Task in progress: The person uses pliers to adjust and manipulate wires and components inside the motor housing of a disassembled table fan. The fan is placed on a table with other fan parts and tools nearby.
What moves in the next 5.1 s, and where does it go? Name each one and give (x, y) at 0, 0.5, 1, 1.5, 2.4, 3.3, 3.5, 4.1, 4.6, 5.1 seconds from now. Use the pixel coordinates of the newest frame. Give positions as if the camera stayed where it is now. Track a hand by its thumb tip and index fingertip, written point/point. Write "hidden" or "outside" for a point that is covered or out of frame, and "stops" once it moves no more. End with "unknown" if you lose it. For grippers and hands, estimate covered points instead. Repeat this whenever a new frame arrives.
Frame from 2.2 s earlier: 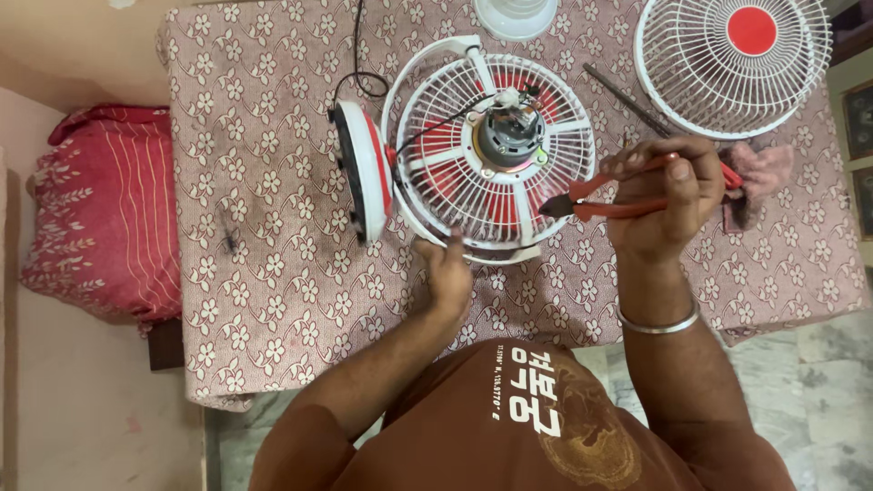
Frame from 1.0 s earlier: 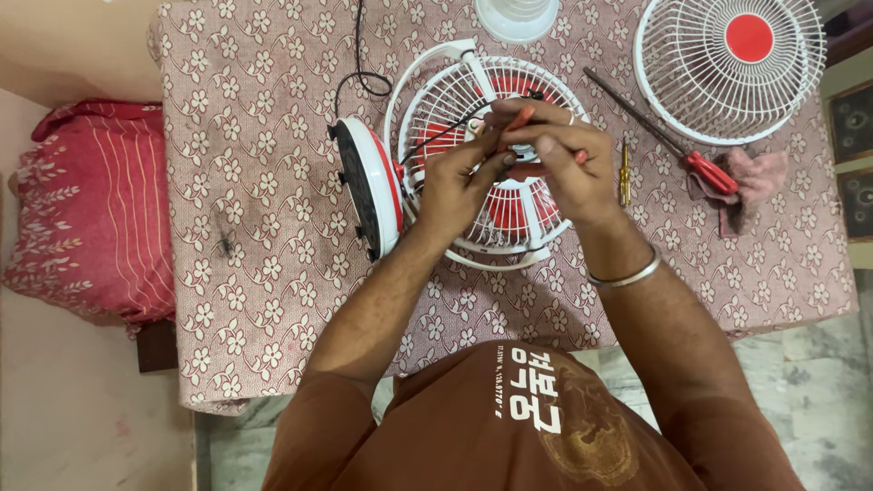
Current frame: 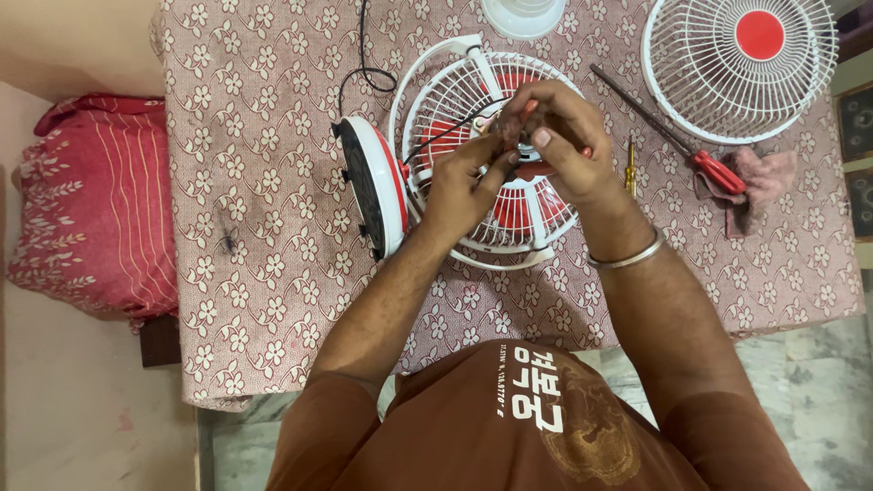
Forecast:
left hand: (509, 156)/(510, 143) (504, 228)/(475, 135) stops
right hand: (535, 132)/(514, 108) (540, 118)/(522, 75) (554, 128)/(518, 113) (538, 140)/(496, 115) (542, 141)/(506, 100) (552, 140)/(533, 139) (546, 138)/(540, 137) (550, 130)/(531, 125) (552, 139)/(548, 156) (544, 148)/(513, 154)

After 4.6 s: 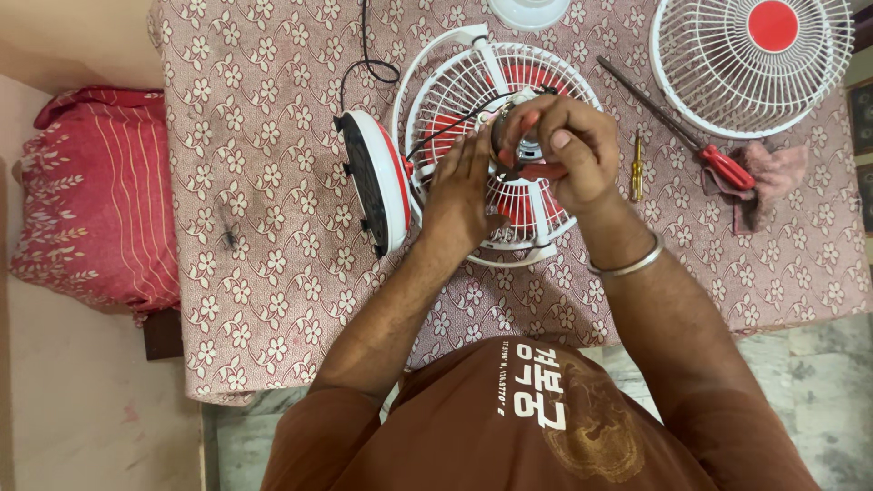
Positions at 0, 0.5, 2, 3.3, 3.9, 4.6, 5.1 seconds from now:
right hand: (556, 136)/(552, 153) (548, 145)/(517, 151) (560, 132)/(564, 144) (560, 149)/(559, 155) (545, 155)/(551, 161) (552, 142)/(544, 149) (539, 154)/(543, 145)

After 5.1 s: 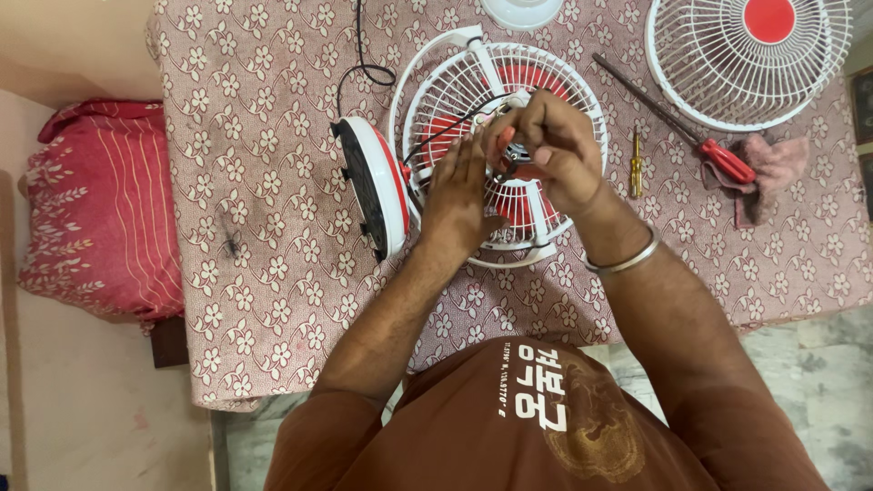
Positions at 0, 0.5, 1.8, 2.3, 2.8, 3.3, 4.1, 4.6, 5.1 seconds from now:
right hand: (532, 151)/(536, 142) (534, 146)/(539, 145) (549, 145)/(542, 125) (540, 149)/(544, 120) (541, 153)/(535, 126) (545, 155)/(552, 130) (552, 152)/(528, 136) (546, 153)/(534, 135) (550, 150)/(546, 126)

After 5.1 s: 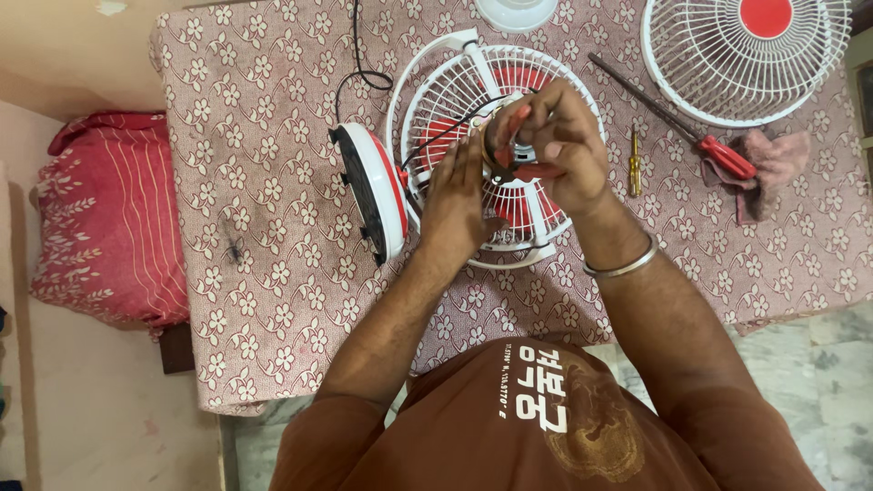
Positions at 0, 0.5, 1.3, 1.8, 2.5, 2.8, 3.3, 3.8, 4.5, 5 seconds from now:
red-handled pliers: (513, 153) (515, 154) (509, 158) (512, 155) (517, 157) (516, 158) (521, 160) (528, 163) (510, 170) (513, 165)
right hand: (545, 147)/(542, 123) (539, 159)/(499, 116) (523, 165)/(502, 128) (565, 142)/(508, 120) (553, 146)/(501, 150) (556, 150)/(503, 133) (554, 153)/(536, 108) (574, 148)/(562, 98) (545, 169)/(485, 177) (545, 158)/(491, 166)

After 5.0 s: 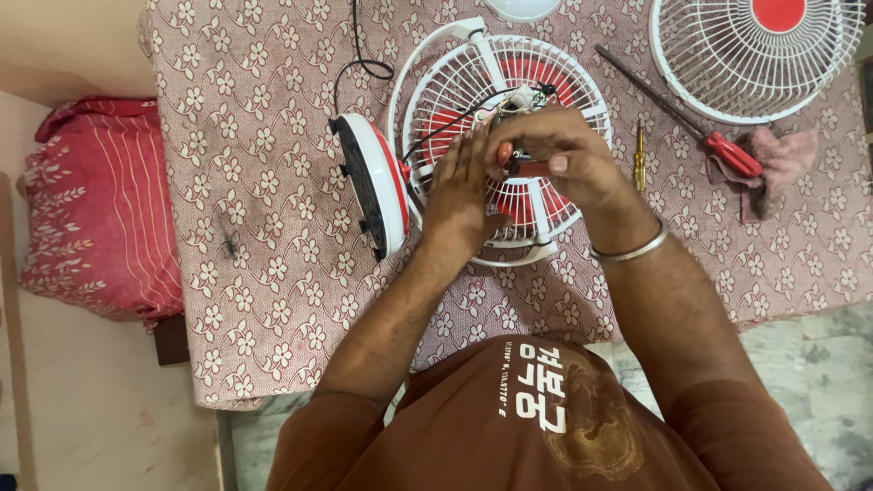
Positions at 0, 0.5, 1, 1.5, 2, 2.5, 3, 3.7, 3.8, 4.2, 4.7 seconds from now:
left hand: (509, 224)/(475, 133) (508, 226)/(473, 131) (511, 223)/(473, 127) (511, 223)/(488, 135) (512, 225)/(476, 128) (511, 225)/(474, 127) (512, 225)/(486, 132) (509, 226)/(494, 190) (507, 226)/(494, 175) (507, 227)/(484, 137) (510, 225)/(472, 129)
right hand: (549, 156)/(494, 163) (531, 184)/(491, 158) (562, 158)/(546, 106) (541, 164)/(479, 160) (552, 167)/(501, 165) (556, 167)/(508, 132) (556, 162)/(495, 153) (546, 179)/(486, 183) (548, 178)/(489, 178) (540, 180)/(486, 166) (576, 153)/(515, 127)

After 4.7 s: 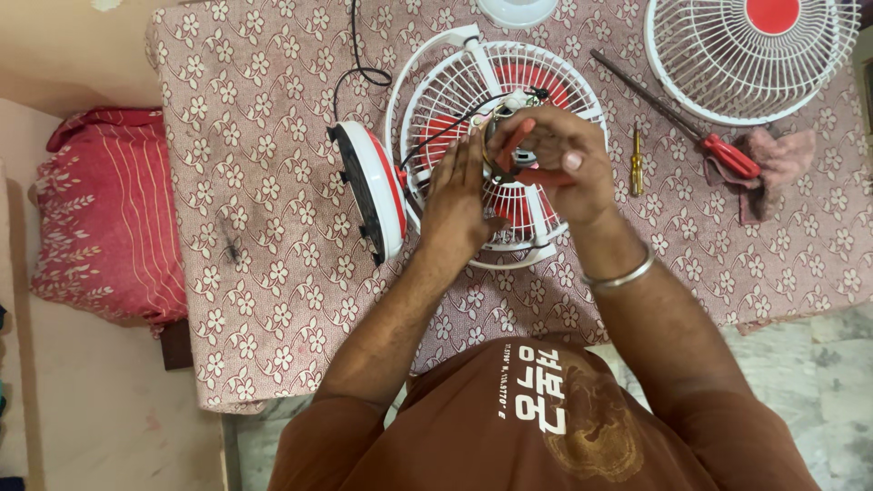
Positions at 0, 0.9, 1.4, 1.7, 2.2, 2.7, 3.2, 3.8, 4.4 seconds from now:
red-handled pliers: (516, 160) (510, 167) (512, 156) (518, 160) (525, 166) (514, 165) (511, 166) (490, 163) (506, 162)
left hand: (509, 227)/(469, 132) (509, 228)/(475, 139) (512, 228)/(476, 136) (511, 226)/(475, 134) (510, 226)/(472, 134) (510, 227)/(480, 138) (509, 229)/(472, 136) (509, 223)/(478, 142) (508, 225)/(485, 141)
right hand: (568, 154)/(508, 129) (546, 172)/(488, 173) (552, 151)/(501, 132) (552, 161)/(498, 155) (568, 167)/(544, 117) (542, 160)/(485, 164) (535, 158)/(485, 165) (510, 179)/(462, 160) (536, 155)/(478, 149)

